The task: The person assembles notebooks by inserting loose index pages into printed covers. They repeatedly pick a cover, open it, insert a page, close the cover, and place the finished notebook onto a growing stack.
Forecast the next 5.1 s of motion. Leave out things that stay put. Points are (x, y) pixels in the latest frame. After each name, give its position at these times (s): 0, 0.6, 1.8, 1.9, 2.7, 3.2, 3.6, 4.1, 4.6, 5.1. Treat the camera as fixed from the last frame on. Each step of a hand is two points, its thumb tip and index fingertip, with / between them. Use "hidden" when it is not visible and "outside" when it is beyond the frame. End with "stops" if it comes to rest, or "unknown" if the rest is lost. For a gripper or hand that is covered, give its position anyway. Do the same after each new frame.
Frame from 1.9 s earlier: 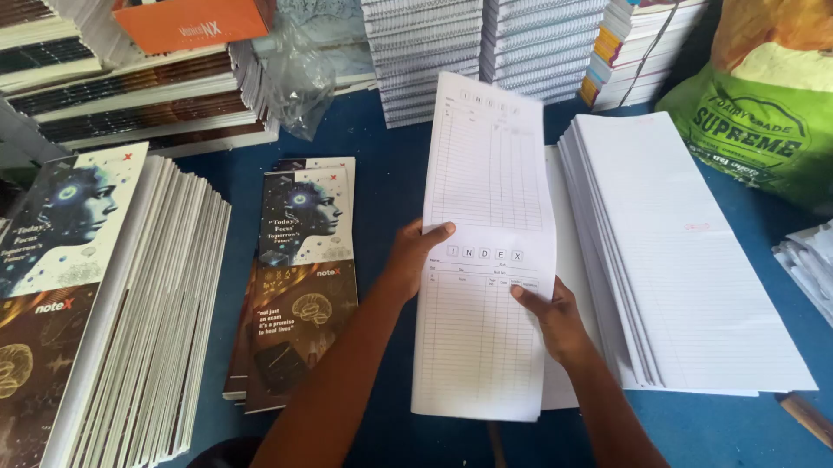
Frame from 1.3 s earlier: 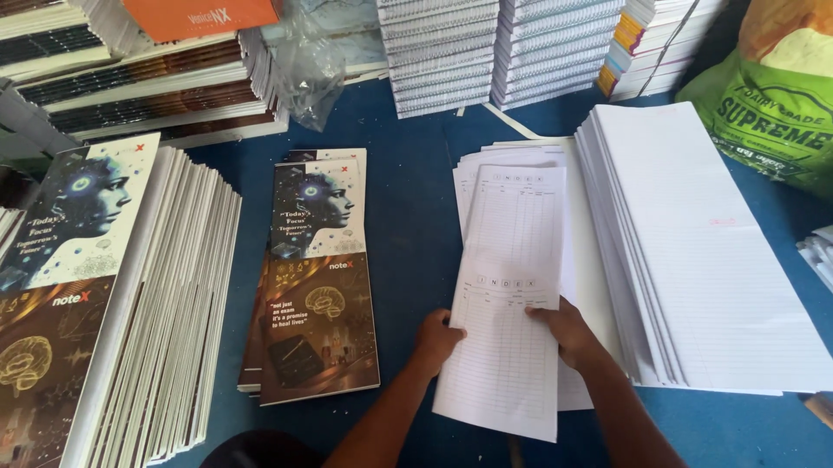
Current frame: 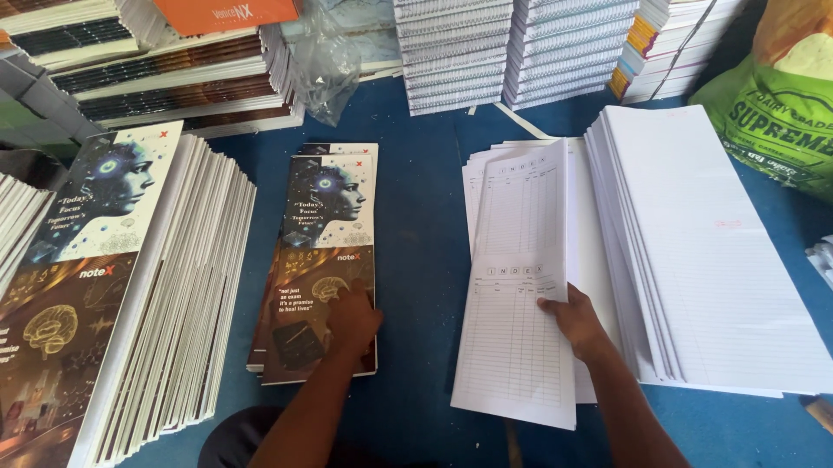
folded page bundle with index front: (518, 279) (518, 281) (547, 270) (554, 268) (535, 264) (517, 262) (555, 273) hidden hidden hidden
printed noteX notebook cover: (323, 257) (323, 256) (422, 258) (429, 265) (424, 258) (442, 258) (490, 262) (506, 249) (497, 242) (499, 235)
left hand: (380, 315)/(359, 286) (379, 309)/(364, 294) (457, 289)/(436, 292) (455, 283)/(438, 289) (451, 287)/(444, 278) (469, 298)/(458, 272) (532, 327)/(526, 294) (445, 222)/(428, 189) (435, 223)/(432, 201) (437, 212)/(435, 189)
right hand: (541, 300)/(546, 292) (543, 302)/(547, 293) (572, 293)/(575, 278) (578, 288)/(582, 271) (559, 287)/(563, 272) (528, 288)/(529, 276) (540, 284)/(533, 268) (553, 279)/(547, 262) (547, 282)/(541, 270) (548, 287)/(540, 275)

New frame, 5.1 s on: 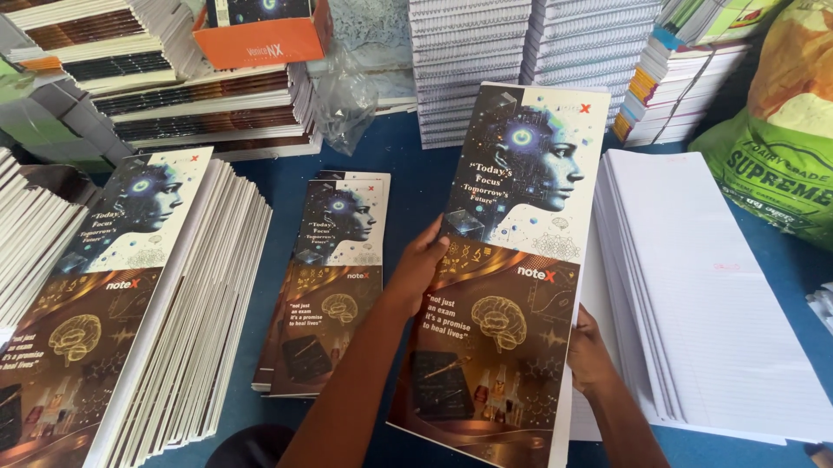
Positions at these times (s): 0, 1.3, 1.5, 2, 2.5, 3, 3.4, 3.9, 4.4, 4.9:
printed noteX notebook cover: (505, 263) (510, 265) (510, 265) (502, 275) (507, 269) (503, 278) (500, 311) stops
left hand: (446, 238)/(446, 216) (454, 242)/(452, 221) (453, 243)/(451, 223) (463, 269)/(452, 231) (462, 271)/(444, 235) (466, 277)/(452, 246) (455, 304)/(453, 299) (455, 348)/(454, 344) stops
right hand: (550, 315)/(543, 303) (550, 337)/(566, 317) (545, 336)/(561, 317) (539, 338)/(539, 320) (559, 318)/(581, 287) (538, 316)/(543, 307) (534, 330)/(535, 322) (525, 333)/(531, 328) (522, 337)/(533, 332) (520, 338)/(545, 330)

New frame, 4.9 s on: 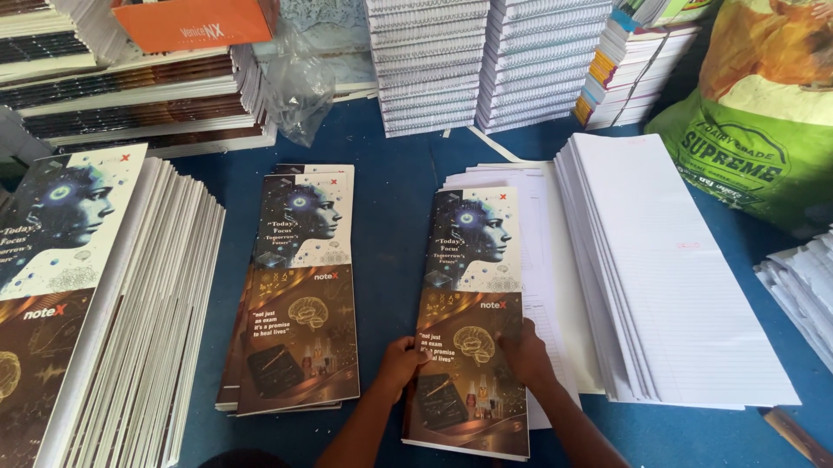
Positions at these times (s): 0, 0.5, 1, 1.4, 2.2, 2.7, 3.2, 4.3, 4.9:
printed noteX notebook cover: (470, 309) (470, 307) (466, 304) (434, 279) (101, 257) (27, 316) (42, 317) (46, 281) (46, 281)
left hand: (430, 352)/(429, 347) (429, 351)/(430, 348) (421, 341)/(421, 331) (369, 299)/(374, 297) outside outside outside (149, 224)/(134, 202) (416, 335)/(410, 304)
right hand: (497, 334)/(520, 323) (499, 338)/(510, 333) (496, 338)/(501, 331) (473, 323)/(468, 316) (105, 309)/(107, 293) (30, 361)/(52, 331) (37, 375)/(79, 348) (361, 321)/(369, 290) (505, 375)/(535, 348)

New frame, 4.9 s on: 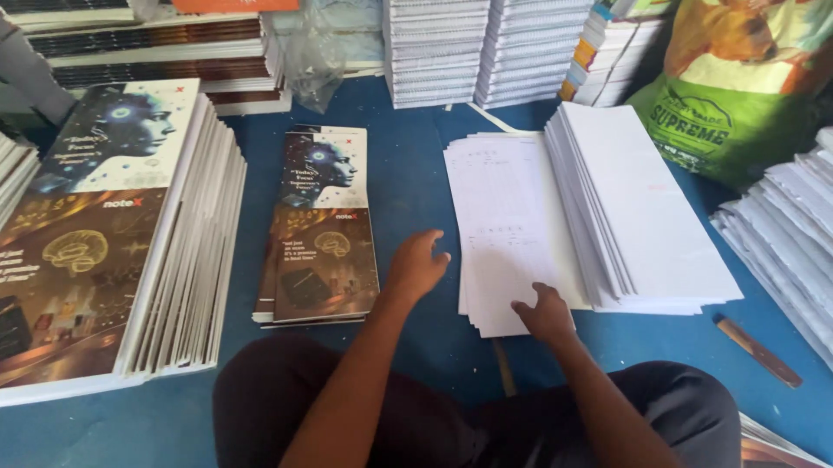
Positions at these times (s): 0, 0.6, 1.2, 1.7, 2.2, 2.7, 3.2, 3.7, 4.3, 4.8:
folded white index sheet: (508, 230) (501, 235) (504, 236) (498, 231) (479, 237) (465, 239) (461, 242) (460, 240) (472, 236) (472, 236)
left hand: (445, 254)/(438, 230) (482, 329)/(488, 296) (480, 318)/(482, 286) (473, 245)/(450, 252) (438, 263)/(436, 259) (407, 266)/(403, 258) (401, 267)/(391, 257) (386, 270)/(380, 271) (405, 256)/(402, 244) (474, 269)/(474, 261)
right hand: (512, 301)/(537, 280) (512, 317)/(567, 305) (516, 320)/(549, 281) (484, 310)/(496, 265) (454, 307)/(465, 276) (483, 306)/(502, 279) (483, 307)/(500, 280) (482, 310)/(499, 283) (585, 251)/(600, 234) (629, 260)/(647, 240)

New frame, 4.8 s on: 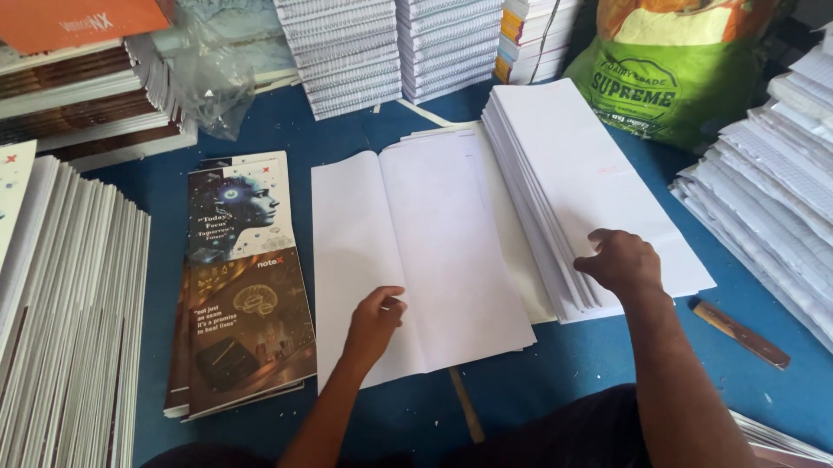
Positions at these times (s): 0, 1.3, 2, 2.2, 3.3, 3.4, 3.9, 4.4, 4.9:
folded white index sheet: (406, 257) (406, 257) (406, 257) (406, 257) (375, 267) (368, 266) (367, 261) (416, 242) (414, 251)
folded bundle of lined pages: (599, 185) (586, 197) (533, 224) (528, 216) (482, 233) (470, 232) (439, 252) (454, 325) hidden
left hand: (403, 305)/(404, 292) (540, 269)/(538, 264) (476, 290)/(472, 283) (465, 297)/(460, 293) (321, 301)/(316, 284) (322, 295)/(316, 276) (367, 284)/(369, 273) (419, 297)/(423, 286) (349, 257)/(339, 241)
right hand: (574, 265)/(592, 238) (570, 245)/(608, 249) (559, 234)/(562, 230) (557, 232)/(560, 216) (503, 243)/(504, 224) (494, 245)/(499, 220) (459, 264)/(460, 249) (451, 262)/(451, 245) (450, 257)/(449, 243)

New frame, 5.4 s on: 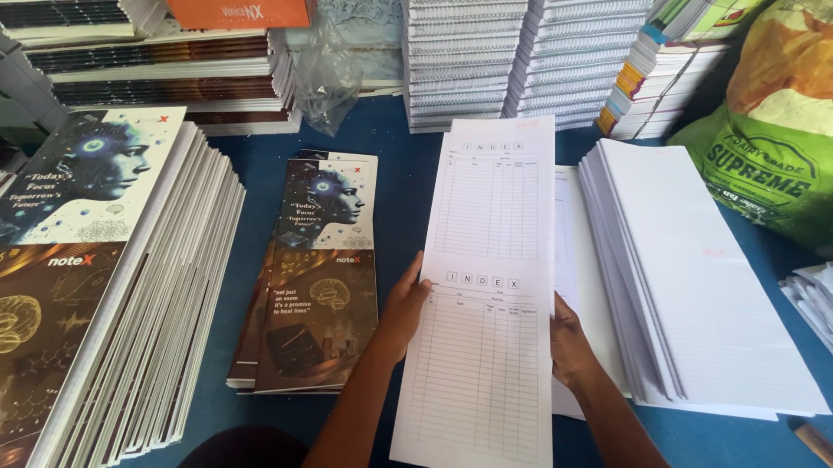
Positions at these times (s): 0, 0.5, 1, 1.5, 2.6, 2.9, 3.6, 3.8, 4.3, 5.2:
folded white index sheet: (484, 286) (482, 277) (483, 276) (481, 272) (489, 273) (494, 270) (566, 271) (551, 266) (526, 273) (522, 313)
left hand: (431, 281)/(421, 256) (426, 275)/(416, 251) (425, 274)/(417, 249) (424, 271)/(416, 247) (441, 263)/(444, 264) (460, 255)/(462, 250) (501, 257)/(506, 249) (493, 257)/(498, 249) (480, 262)/(483, 255) (467, 358)/(466, 355)
right hand: (528, 302)/(524, 285) (523, 303)/(515, 290) (528, 303)/(517, 291) (522, 307)/(515, 294) (532, 312)/(520, 306) (536, 311)/(525, 299) (596, 304)/(548, 291) (638, 296)/(566, 280) (553, 301)/(556, 280) (541, 334)/(543, 339)

